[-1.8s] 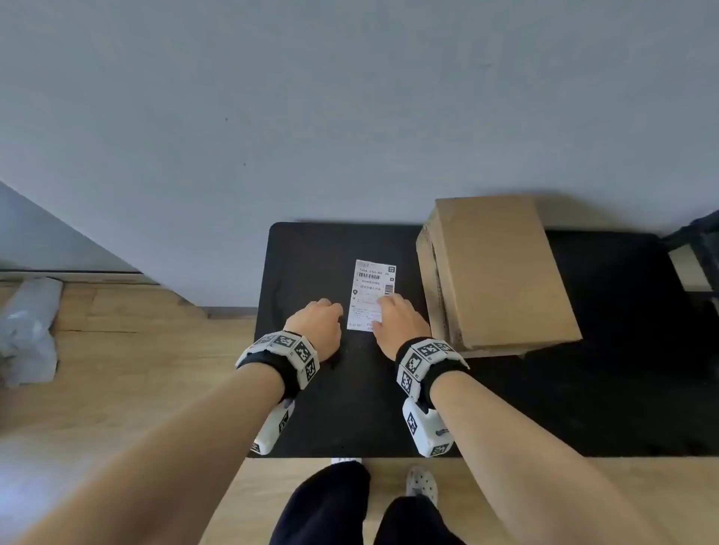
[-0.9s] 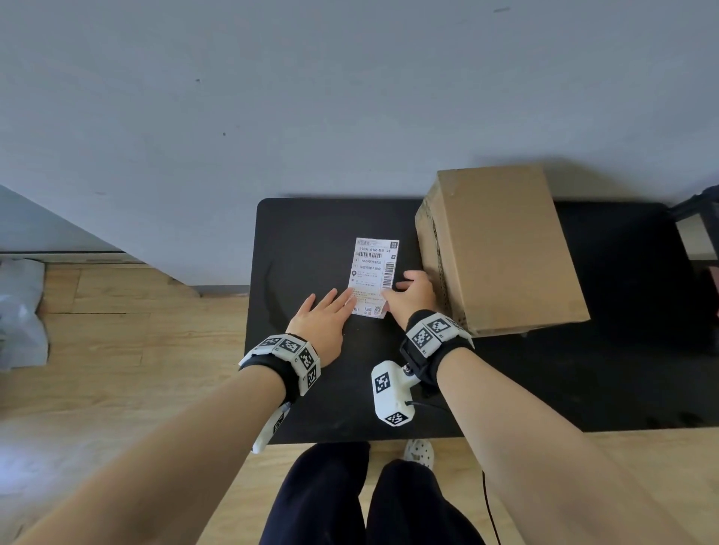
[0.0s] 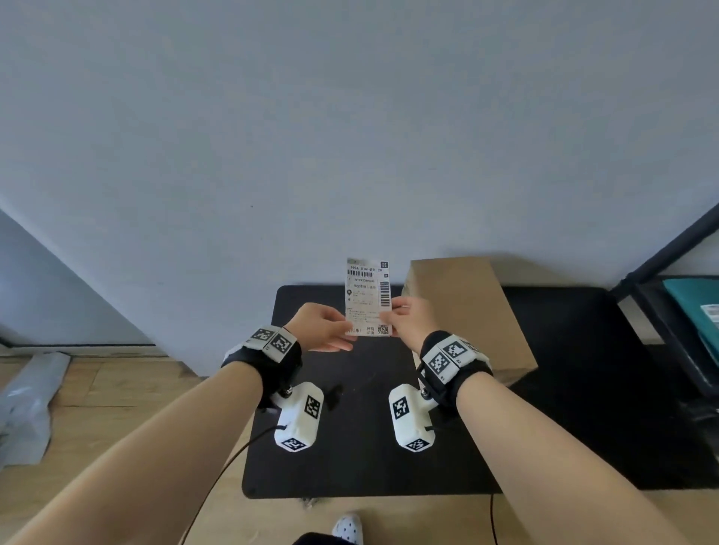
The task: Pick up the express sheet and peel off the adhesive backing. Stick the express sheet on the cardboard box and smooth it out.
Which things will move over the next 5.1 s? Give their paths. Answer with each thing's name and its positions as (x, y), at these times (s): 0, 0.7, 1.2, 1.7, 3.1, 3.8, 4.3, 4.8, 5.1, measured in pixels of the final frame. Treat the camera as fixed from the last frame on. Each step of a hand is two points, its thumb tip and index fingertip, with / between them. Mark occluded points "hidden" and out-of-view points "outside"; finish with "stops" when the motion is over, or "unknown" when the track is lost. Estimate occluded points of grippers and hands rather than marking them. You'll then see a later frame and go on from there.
white printed express label: (367, 297) (358, 315) (356, 314) (362, 322) (429, 293) (378, 289) (377, 307) (406, 247) (455, 270)
blank white backing paper: hidden hidden hidden hidden (355, 342) (373, 357) stops
left hand: (351, 323)/(353, 329) (361, 291)/(359, 300) (372, 286)/(370, 296) (373, 293)/(373, 304) (321, 365)/(324, 365) (366, 255)/(358, 285) (352, 290)/(350, 294) (384, 265)/(384, 269) (441, 294)/(442, 294)
right hand: (381, 315)/(386, 305) (359, 304)/(354, 299) (371, 295)/(365, 291) (379, 300)/(375, 297) (451, 270)/(447, 268) (381, 270)/(378, 270) (367, 288)/(363, 288) (432, 260)/(438, 254) (480, 296)/(480, 284)

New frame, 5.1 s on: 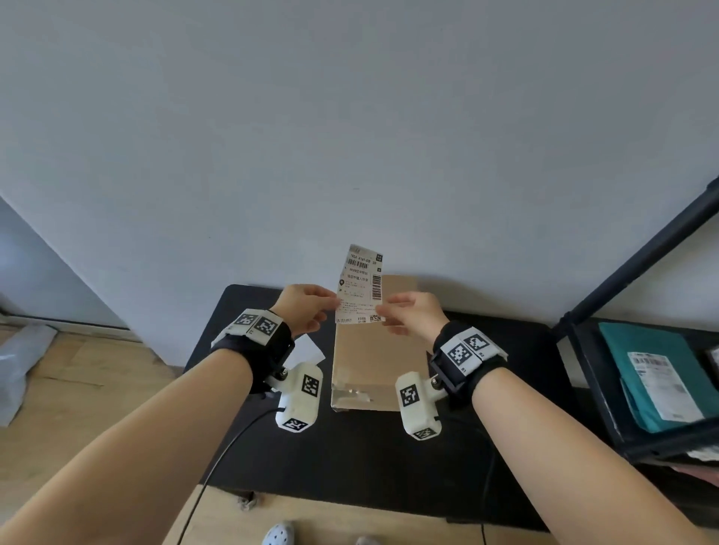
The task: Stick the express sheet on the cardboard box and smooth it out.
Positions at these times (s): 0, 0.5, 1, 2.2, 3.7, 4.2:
white printed express label: (361, 285) (382, 316) (381, 321) stops
left hand: (338, 305)/(337, 305) (365, 336)/(362, 330) (367, 339)/(354, 331) (358, 355)/(343, 315) (357, 367)/(343, 310) (354, 368)/(342, 311)
right hand: (376, 311)/(387, 302) (392, 342)/(406, 324) (389, 343)/(405, 324) (396, 374)/(396, 337) (363, 357)/(358, 330) (394, 376)/(385, 348)

